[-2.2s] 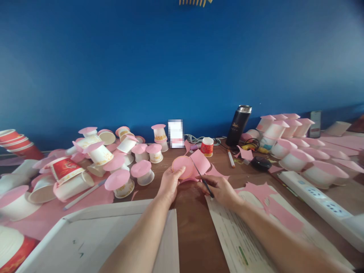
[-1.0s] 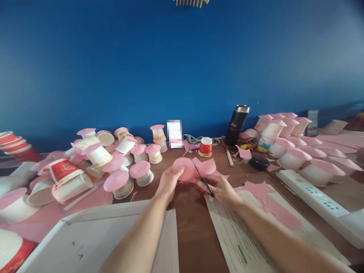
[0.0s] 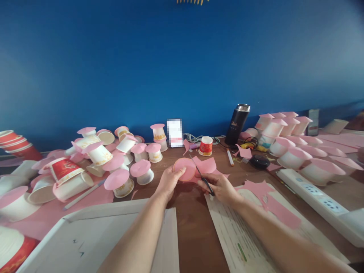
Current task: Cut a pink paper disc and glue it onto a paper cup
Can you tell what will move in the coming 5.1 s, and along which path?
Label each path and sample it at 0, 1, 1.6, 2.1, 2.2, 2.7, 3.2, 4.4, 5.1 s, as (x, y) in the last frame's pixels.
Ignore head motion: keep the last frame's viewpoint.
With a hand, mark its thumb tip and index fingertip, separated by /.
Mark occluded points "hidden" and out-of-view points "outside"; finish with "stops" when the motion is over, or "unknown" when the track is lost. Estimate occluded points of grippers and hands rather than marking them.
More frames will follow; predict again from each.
pink paper disc: (185, 169) (182, 168) (182, 167) (181, 167) (181, 167) (183, 161) (182, 160) (181, 160) (171, 158)
pink paper sheet with curved cutouts: (205, 167) (203, 167) (203, 167) (204, 169) (204, 169) (198, 171) stops
left hand: (187, 167)/(187, 167) (186, 165)/(185, 166) (184, 164)/(183, 165) (184, 164)/(183, 166) (184, 164)/(183, 165) (185, 164)/(183, 167) (183, 162)/(180, 167) (180, 161)/(178, 167) (173, 160)/(169, 163)
right hand: (198, 182)/(197, 185) (197, 182)/(197, 187) (197, 183)/(196, 186) (197, 184)/(196, 186) (197, 184)/(195, 182) (199, 181)/(197, 181) (199, 182)/(199, 186) (199, 183)/(198, 185) (201, 175)/(199, 174)

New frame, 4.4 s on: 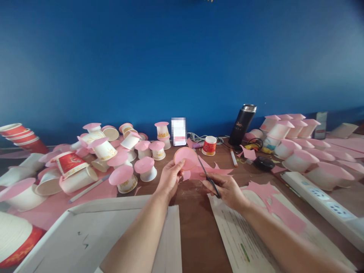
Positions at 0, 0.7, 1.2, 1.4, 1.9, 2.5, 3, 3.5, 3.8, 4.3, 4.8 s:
pink paper disc: (185, 159) (175, 156) (175, 156) (178, 158) (183, 159) stops
left hand: (185, 159)/(182, 166) (177, 158)/(173, 161) (180, 158)/(176, 158) (184, 161)/(179, 159) (187, 162)/(183, 162) (187, 163)/(185, 162) stops
right hand: (203, 182)/(201, 184) (205, 174)/(202, 173) (206, 183)/(203, 173) (201, 185)/(199, 179) (202, 185)/(202, 187) (201, 185)/(200, 184) (201, 183)/(197, 177) stops

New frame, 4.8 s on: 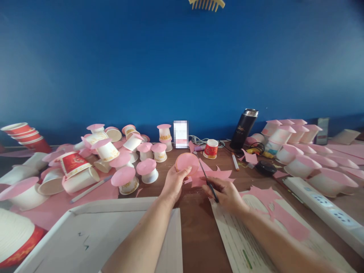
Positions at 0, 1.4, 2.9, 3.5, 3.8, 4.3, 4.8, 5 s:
pink paper disc: (187, 164) (187, 164) (181, 155) (181, 154) (182, 153) (184, 153) (191, 157) (192, 157)
black-handled scissors: (208, 183) (208, 182) (211, 184) (196, 218) (215, 192) (202, 188) (203, 186) (204, 185)
left hand: (192, 166)/(190, 165) (192, 166)/(190, 164) (182, 161)/(180, 165) (181, 160)/(180, 164) (182, 161)/(182, 164) (183, 162)/(182, 162) (190, 165)/(189, 169) (190, 166)/(191, 169)
right hand: (204, 186)/(199, 180) (204, 187)/(200, 180) (205, 186)/(203, 182) (198, 229)/(189, 213) (208, 199)/(203, 185) (199, 193)/(198, 195) (199, 189)/(197, 192) (199, 188)/(197, 191)

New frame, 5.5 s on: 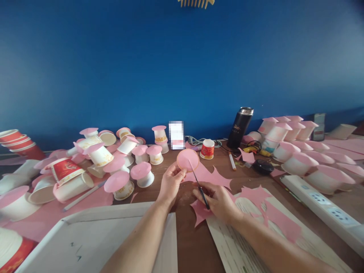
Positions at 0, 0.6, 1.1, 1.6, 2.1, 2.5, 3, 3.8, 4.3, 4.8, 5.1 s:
pink paper disc: (188, 159) (188, 160) (187, 162) (187, 162) (186, 161) (187, 162) (187, 161) (187, 162) (186, 163) (182, 162) (176, 160)
black-handled scissors: (200, 187) (200, 188) (200, 188) (200, 188) (200, 188) (200, 188) (201, 189) (200, 188) (200, 188) (200, 190) (208, 178)
left hand: (187, 169)/(186, 166) (187, 169)/(187, 165) (188, 170)/(187, 166) (185, 169)/(186, 172) (185, 169)/(187, 171) (185, 169)/(187, 171) (185, 169)/(187, 171) (185, 169)/(187, 173) (186, 169)/(187, 172) (181, 169)/(182, 171) (176, 166)/(177, 169)
right hand: (195, 191)/(194, 195) (196, 192)/(195, 195) (196, 193)/(194, 193) (195, 193)/(193, 192) (195, 195)/(191, 189) (195, 195)/(192, 188) (195, 194)/(192, 190) (195, 195)/(194, 194) (195, 194)/(193, 193) (197, 195)/(197, 188) (209, 185)/(212, 181)

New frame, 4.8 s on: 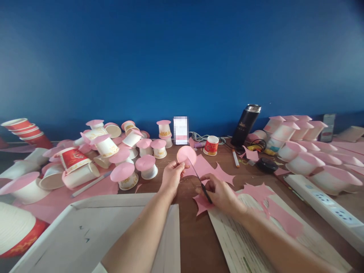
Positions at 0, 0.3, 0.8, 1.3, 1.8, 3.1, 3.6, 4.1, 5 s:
pink paper disc: (187, 156) (180, 155) (184, 156) (185, 158) (188, 160) (192, 169) (192, 169) (192, 169) (191, 172)
black-handled scissors: (202, 185) (210, 174) (213, 175) (218, 174) (209, 170) stops
left hand: (185, 163)/(186, 165) (180, 160)/(181, 163) (183, 162)/(184, 166) (184, 163)/(184, 167) (185, 166)/(184, 172) (186, 173)/(187, 172) (186, 172)/(186, 171) (185, 172)/(186, 172) (186, 176)/(186, 170)
right hand: (201, 188)/(200, 182) (212, 180)/(216, 176) (215, 183)/(214, 174) (220, 180)/(222, 179) (233, 161)/(239, 157) (207, 134)/(208, 136) (201, 126)/(202, 130) (193, 144)/(193, 142) (213, 152)/(208, 154)

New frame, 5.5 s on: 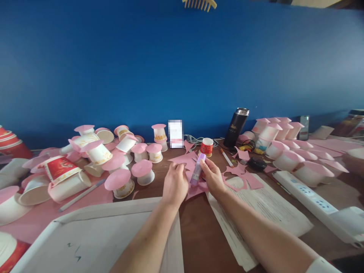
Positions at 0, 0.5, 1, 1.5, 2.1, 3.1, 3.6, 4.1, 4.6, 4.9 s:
purple and white glue stick: (198, 168) (197, 185) (200, 165) (205, 163) (202, 166) (207, 163) (207, 164) (205, 164) stops
purple glue stick cap: (194, 182) (190, 172) (186, 169) (199, 177) (197, 181) (175, 167) (171, 164) stops
left hand: (183, 171)/(187, 166) (189, 164)/(188, 175) (186, 162)/(185, 164) (203, 174)/(198, 187) (205, 174)/(198, 190) (177, 168)/(170, 167) (187, 185)/(186, 185) (189, 186)/(187, 185) (193, 180)/(189, 180) (186, 175)/(187, 182)
right hand: (201, 160)/(196, 160) (192, 168)/(189, 157) (194, 166)/(191, 157) (204, 157)/(199, 166) (201, 158)/(200, 169) (206, 155)/(202, 167) (202, 157)/(203, 166) (202, 157)/(202, 166) (201, 158)/(201, 167) (200, 159)/(198, 169)

